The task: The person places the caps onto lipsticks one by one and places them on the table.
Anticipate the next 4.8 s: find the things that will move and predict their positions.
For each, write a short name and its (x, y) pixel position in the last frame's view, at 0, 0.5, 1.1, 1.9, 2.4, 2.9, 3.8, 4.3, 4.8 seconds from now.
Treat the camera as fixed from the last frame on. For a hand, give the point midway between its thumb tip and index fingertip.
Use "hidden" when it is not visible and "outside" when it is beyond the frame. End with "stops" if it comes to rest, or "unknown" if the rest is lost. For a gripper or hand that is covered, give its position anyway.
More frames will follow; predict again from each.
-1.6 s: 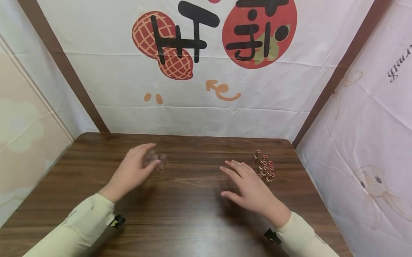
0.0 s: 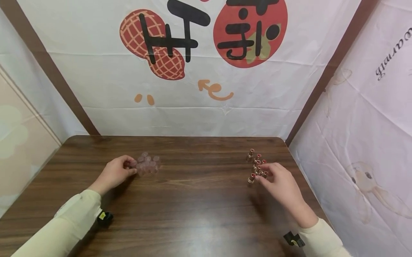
clear plastic lipstick cap: (131, 164) (130, 162) (132, 160) (138, 163) (139, 161) (146, 156) (163, 147) (176, 146) (181, 151)
gold lipstick with red tip: (252, 178) (252, 178) (252, 178) (252, 178) (248, 182) (230, 177) (199, 170) (190, 168) (184, 167)
left hand: (128, 166) (124, 163) (125, 161) (132, 163) (132, 162) (139, 158) (157, 152) (170, 151) (175, 156)
right hand: (249, 172) (247, 179) (244, 180) (240, 182) (237, 184) (220, 182) (189, 176) (179, 173) (173, 172)

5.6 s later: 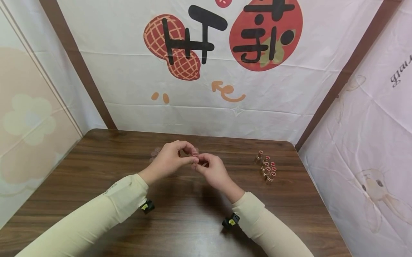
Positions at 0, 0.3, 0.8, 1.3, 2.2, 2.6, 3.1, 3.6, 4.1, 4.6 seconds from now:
clear plastic lipstick cap: (195, 153) (196, 153) (196, 151) (195, 152) (195, 145) (193, 147) stops
gold lipstick with red tip: (195, 161) (196, 160) (197, 157) (195, 157) (195, 150) (193, 152) stops
left hand: (189, 157) (189, 157) (190, 156) (185, 156) (174, 187) (175, 200) (175, 203) (170, 194) (156, 173) (145, 160)
right hand: (184, 163) (184, 163) (186, 161) (184, 162) (185, 154) (184, 156) (183, 158) (184, 155) (194, 150) (211, 159)

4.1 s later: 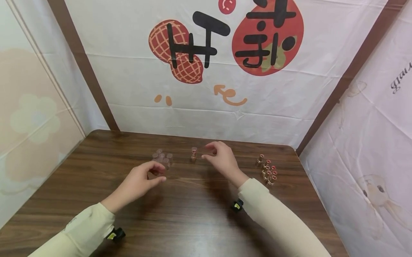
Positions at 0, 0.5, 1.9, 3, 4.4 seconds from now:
clear plastic lipstick cap: hidden (154, 163) (155, 164) (160, 165) (164, 168)
left hand: (157, 174) (147, 161) (148, 166) (156, 168) (158, 170)
right hand: (196, 152) (212, 161) (266, 169) (268, 172) (263, 182)

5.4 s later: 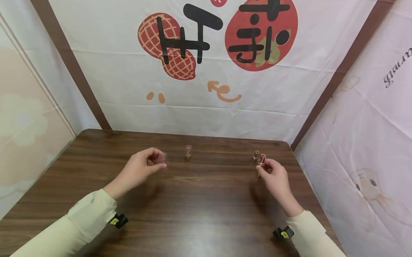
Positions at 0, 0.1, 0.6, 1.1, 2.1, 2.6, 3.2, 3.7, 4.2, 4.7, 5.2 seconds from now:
clear plastic lipstick cap: (162, 158) (164, 157) (174, 151) (187, 143) (198, 136) (200, 139) (200, 142) (203, 142) (204, 141) (205, 142) (204, 145)
gold lipstick with red tip: (262, 161) (258, 157) (238, 156) (217, 151) (200, 151) (200, 151) (200, 148) (203, 147) (203, 146) (204, 146) (204, 151)
left hand: (158, 162) (160, 160) (169, 154) (182, 146) (192, 139) (195, 141) (194, 142) (197, 143) (185, 144) (169, 161) (163, 167)
right hand: (250, 165) (246, 162) (225, 160) (207, 156) (191, 155) (190, 154) (189, 150) (191, 149) (191, 150) (194, 151) (196, 155)

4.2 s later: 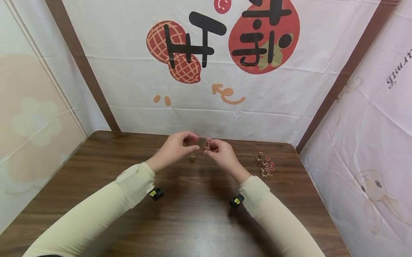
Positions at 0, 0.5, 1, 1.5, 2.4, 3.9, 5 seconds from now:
left hand: (190, 144) (175, 160) (169, 167) (170, 175) (167, 179) (148, 157) (144, 156)
right hand: (196, 150) (199, 152) (200, 156) (201, 158) (209, 155) (242, 171) (264, 169)

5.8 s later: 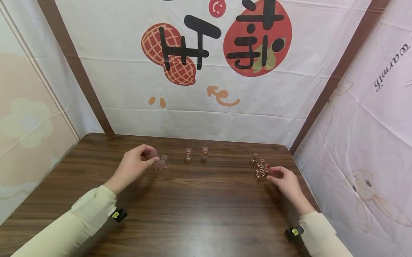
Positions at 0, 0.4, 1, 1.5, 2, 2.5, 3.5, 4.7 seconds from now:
clear plastic lipstick cap: (154, 153) (157, 155) (156, 158) (157, 158) (159, 156) (169, 146) (192, 144) (195, 152)
gold lipstick with red tip: (267, 171) (267, 171) (265, 172) (268, 171) (269, 160) (246, 156) (201, 158) (195, 159)
left hand: (149, 156) (151, 157) (151, 160) (151, 160) (153, 158) (163, 149) (185, 142) (189, 153)
right hand: (260, 173) (258, 176) (254, 177) (258, 176) (259, 165) (234, 161) (192, 164) (184, 161)

